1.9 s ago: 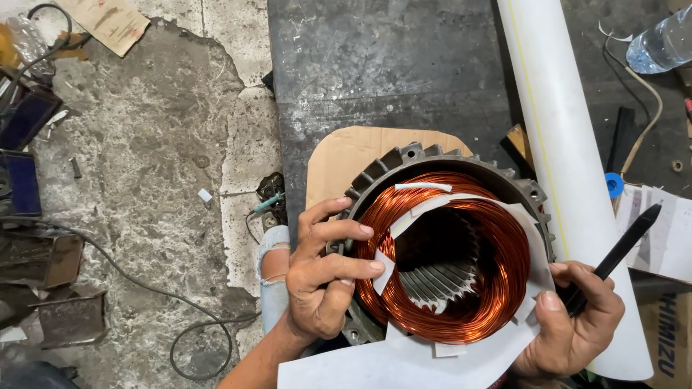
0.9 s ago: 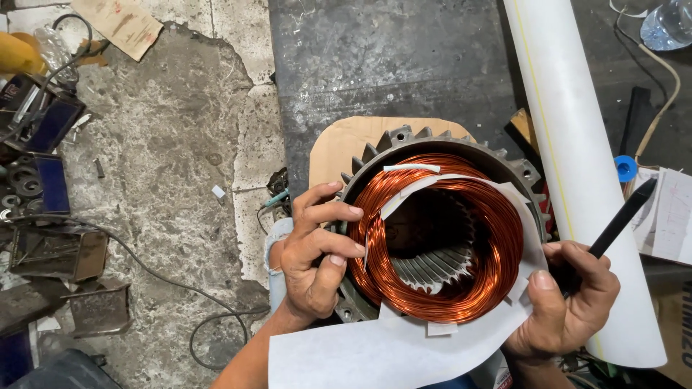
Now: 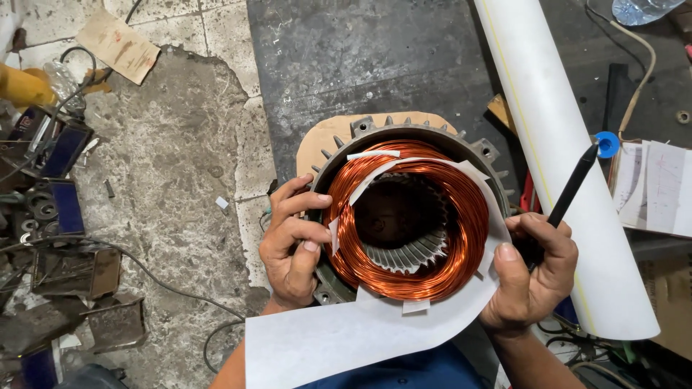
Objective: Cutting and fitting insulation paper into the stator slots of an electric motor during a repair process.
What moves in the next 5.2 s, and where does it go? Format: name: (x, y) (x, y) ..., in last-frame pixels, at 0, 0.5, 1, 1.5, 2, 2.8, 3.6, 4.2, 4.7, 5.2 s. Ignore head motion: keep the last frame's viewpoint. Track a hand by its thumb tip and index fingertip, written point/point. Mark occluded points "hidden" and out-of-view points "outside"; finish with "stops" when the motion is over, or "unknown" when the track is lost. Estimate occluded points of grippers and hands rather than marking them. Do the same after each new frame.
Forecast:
motor stator with copper windings: (404, 216) (407, 221) (405, 224) (385, 224) (377, 226) (389, 220) (407, 219) stops
long insulation paper strip: (432, 324) (436, 325) (443, 323) (451, 315) (457, 313) (447, 320) stops
black pen: (570, 192) (569, 191) (568, 196) (564, 190) (553, 192) (564, 187) (563, 189) (567, 192) stops
left hand: (313, 238)/(329, 239) (316, 242)/(330, 240) (311, 246)/(328, 246) (288, 248)/(293, 233) (278, 250)/(289, 236) (293, 240)/(305, 232) (311, 240)/(324, 229) (315, 243)/(330, 230) stops

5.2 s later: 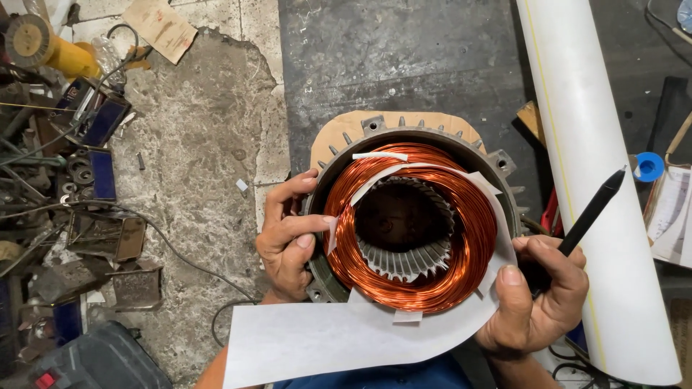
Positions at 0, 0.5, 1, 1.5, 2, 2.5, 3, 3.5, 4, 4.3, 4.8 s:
motor stator with copper windings: (411, 221) (405, 224) (397, 243) (393, 243) (392, 241) (397, 238) (388, 242) (400, 238) (415, 230) (414, 238) (415, 243)
long insulation paper strip: (432, 334) (434, 333) (425, 340) (434, 339) (426, 339) (425, 335) (424, 341) (427, 340) (405, 328) (438, 342) (451, 346)
black pen: (587, 217) (586, 215) (556, 206) (505, 179) (491, 162) (483, 168) (532, 176) (459, 363) (377, 293) (431, 294) (445, 289)
left hand: (308, 234)/(330, 224) (303, 236)/(325, 229) (307, 207)/(328, 198) (451, 175)/(439, 170) (445, 161)/(418, 167) (446, 170)/(425, 165) (450, 165)/(413, 167) (512, 203)/(466, 185) (511, 203)/(492, 168) (518, 211)/(505, 164) (514, 213)/(516, 171)
right hand: (511, 271)/(536, 247) (509, 272)/(539, 242) (517, 254)/(521, 220) (482, 215)/(479, 199) (475, 198)/(469, 192) (477, 205)/(465, 192) (505, 235)/(503, 198) outside/(467, 345) (362, 309)/(374, 291) (408, 300)/(433, 271) (431, 289)/(450, 271)

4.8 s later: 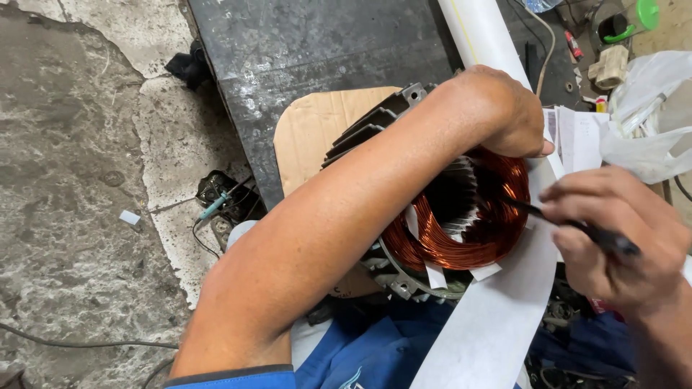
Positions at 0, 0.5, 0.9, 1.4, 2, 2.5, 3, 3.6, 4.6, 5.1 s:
motor stator with copper windings: (446, 207) (440, 201) (446, 201) (450, 206) (451, 206) (455, 202) (456, 201) (456, 201) (447, 201) (430, 196)
long insulation paper strip: (519, 281) (508, 280) (512, 277) (523, 267) (526, 276) (512, 303) (505, 308) (534, 268) (520, 273) (498, 278)
black pen: (573, 224) (563, 200) (557, 187) (644, 209) (544, 185) hidden hidden (615, 194) (640, 179) (593, 180)
left hand: (555, 153)/(520, 122) (554, 150)/(517, 126) (559, 152)/(509, 126) (556, 159)/(509, 135) (528, 155)/(510, 160) (555, 156)/(520, 137) (557, 155)/(520, 132) (559, 155)/(525, 133) (545, 163)/(496, 137) (526, 159)/(534, 149)
right hand: (573, 226)/(556, 210) (508, 189)/(509, 195) (510, 183)/(511, 193) (686, 240)/(669, 218) (527, 193)/(536, 170) (499, 211)/(485, 187) (485, 209)/(473, 189) (624, 192)/(625, 191) (636, 176)/(612, 179) (556, 180)/(560, 186)

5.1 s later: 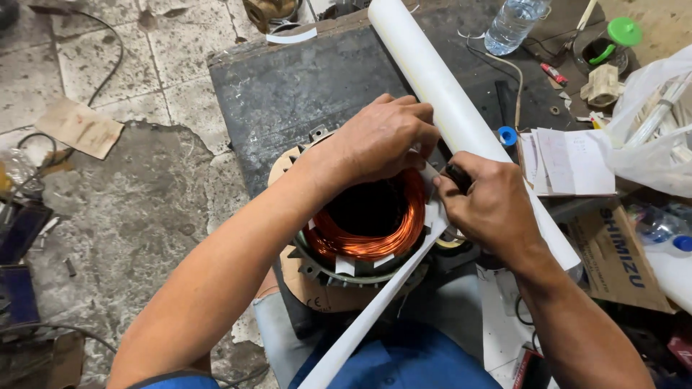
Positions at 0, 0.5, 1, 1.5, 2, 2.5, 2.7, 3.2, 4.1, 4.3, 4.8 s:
long insulation paper strip: (405, 270) (526, 249) (520, 51) (421, 125) (454, 142) (471, 149) (474, 154) (484, 179) (509, 220) stops
black pen: (456, 175) (503, 149) hidden hidden hidden hidden hidden (487, 225) stops
large metal scissors: hidden (473, 224) (473, 224) (473, 224) (465, 223) (461, 226) (478, 229) (505, 359) (506, 388) outside (497, 377)
large white paper roll: (465, 124) (465, 124) (465, 124) (484, 146) (491, 138) (499, 157) stops
left hand: (418, 168)/(416, 158) (450, 143)/(435, 141) (459, 53)/(440, 69) (366, 172)/(361, 175) (362, 203)/(371, 183) (354, 210)/(362, 199) (356, 215)/(380, 205) (372, 254)/(414, 218) (384, 281)/(432, 255) (382, 282)/(431, 257) (384, 289)/(429, 260)
right hand: (441, 181)/(446, 186) (483, 162)/(495, 170) outside/(688, 77) (454, 195)/(446, 180) (459, 211)/(462, 204) (458, 223)/(455, 206) (488, 231)/(481, 206) (497, 344)/(467, 351) (451, 335)/(455, 346) (450, 337)/(456, 345) (450, 342)/(455, 349)

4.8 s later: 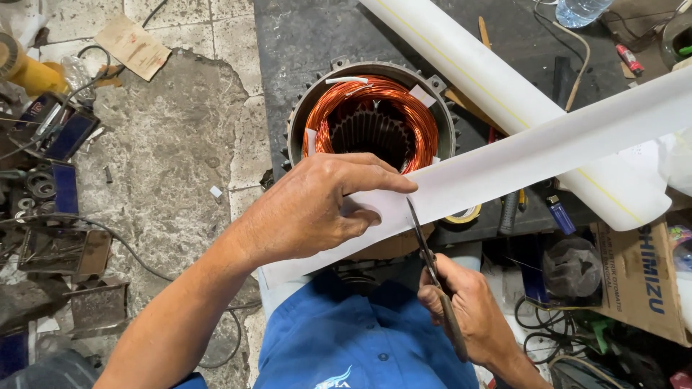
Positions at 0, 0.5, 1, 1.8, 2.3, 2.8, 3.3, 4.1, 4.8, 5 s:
long insulation paper strip: (508, 165) (513, 163) (498, 171) (511, 193) (522, 194) (503, 177) (477, 200) (486, 176) (543, 93) (541, 63)
short insulation paper piece: hidden hidden hidden hidden hidden (344, 312) (348, 321) (328, 313) (429, 233) (450, 213)
large metal scissors: (432, 272) (440, 267) (432, 284) (441, 283) (443, 284) (441, 286) (439, 290) (500, 256) (674, 187) hidden
left hand: (365, 215)/(415, 193) (368, 226)/(411, 196) (346, 259)/(411, 213) (364, 281)/(431, 231) (374, 290)/(435, 238) (371, 296)/(439, 232) (378, 308)/(446, 240) (362, 289)/(424, 239) (456, 215)/(452, 149) (476, 175)/(458, 152)
right hand: (422, 286)/(429, 301) (417, 292)/(435, 307) (408, 317)/(439, 325) (420, 322)/(431, 325) (418, 322)/(434, 325) (418, 323)/(439, 324) (417, 325)/(429, 327) (465, 270)/(457, 303) (476, 209)/(484, 211) (483, 207)/(484, 208)

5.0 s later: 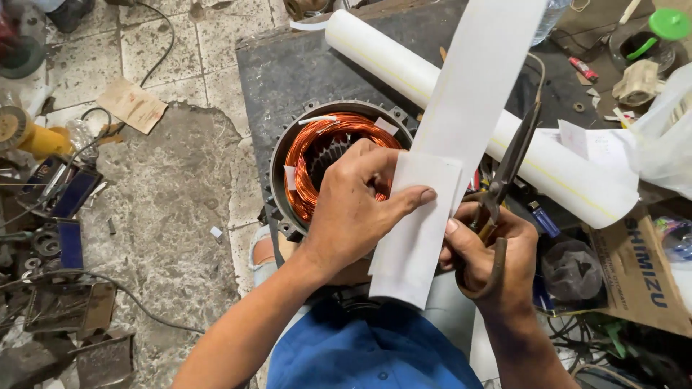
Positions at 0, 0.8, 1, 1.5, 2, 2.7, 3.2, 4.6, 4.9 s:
long insulation paper strip: (470, 92) (434, 91) (429, 96) (426, 91) (444, 53) (437, 86) (442, 84) (464, 150) (469, 157)
short insulation paper piece: (416, 229) (414, 200) (417, 190) (413, 193) (415, 198) (417, 191) (417, 195) (354, 234) (352, 242)
large metal scissors: (497, 194) (459, 219) (466, 211) (459, 212) (458, 216) (465, 209) (465, 211) (467, 251) (456, 247)
left hand: (430, 193)/(412, 174) (414, 147)/(402, 169) (416, 145)/(404, 165) (414, 154)/(405, 162) (415, 160)/(409, 172) (420, 149)/(417, 154) (420, 155)/(415, 159) (383, 199)/(367, 206) (389, 207)/(365, 216)
right hand: (448, 220)/(450, 221) (418, 234)/(430, 232) (422, 231)/(436, 224) (419, 235)/(435, 221) (417, 232)/(428, 226) (414, 231)/(431, 223) (415, 234)/(432, 227) (450, 257)/(462, 278) (442, 265)/(464, 280)

